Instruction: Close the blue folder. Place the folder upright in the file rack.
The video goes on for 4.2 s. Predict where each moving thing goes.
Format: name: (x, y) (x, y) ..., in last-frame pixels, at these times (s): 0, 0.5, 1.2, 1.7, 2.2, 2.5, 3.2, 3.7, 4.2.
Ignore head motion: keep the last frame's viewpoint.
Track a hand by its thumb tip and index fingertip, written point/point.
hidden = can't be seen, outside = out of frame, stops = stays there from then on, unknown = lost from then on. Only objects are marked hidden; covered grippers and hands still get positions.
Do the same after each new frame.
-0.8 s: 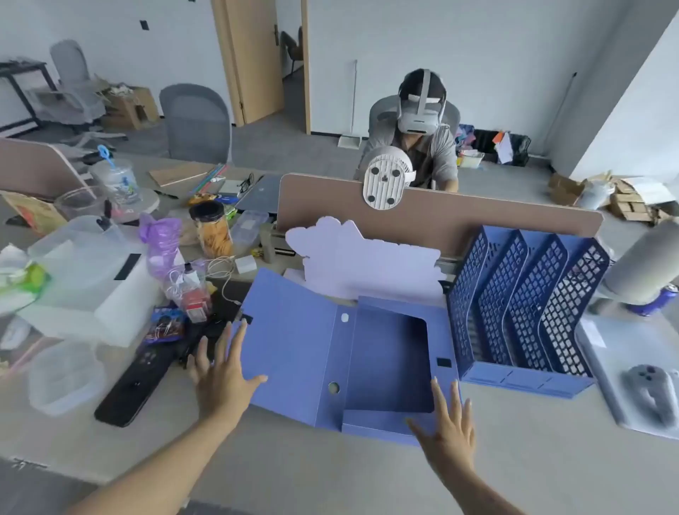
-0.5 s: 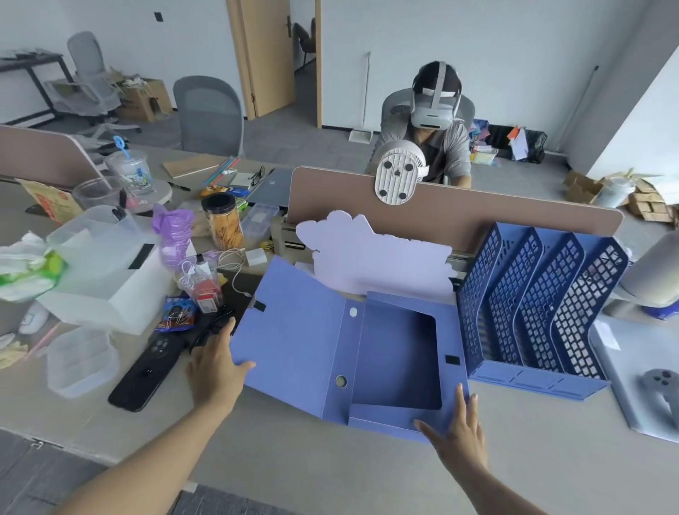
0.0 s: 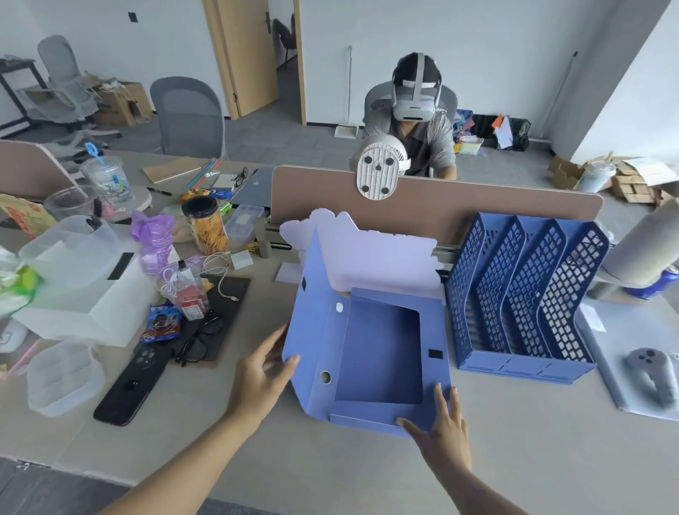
blue box folder: (366, 350) (389, 350) (394, 357) (396, 361) (396, 362) (395, 362) (391, 293) (538, 312) (567, 296)
left hand: (299, 359)/(293, 325) (408, 396)/(399, 344) (379, 353)/(348, 322) (395, 373)/(367, 329) (392, 377)/(365, 330) (392, 378)/(361, 326) (380, 325)/(351, 265) (499, 343)/(489, 256) (547, 277)/(562, 241)
right hand: (400, 417)/(439, 382) (435, 380)/(431, 367) (426, 388)/(447, 355) (425, 406)/(448, 372) (424, 386)/(444, 353) (425, 392)/(443, 353) (444, 306)/(462, 289) (605, 301)/outside (601, 290)/(666, 274)

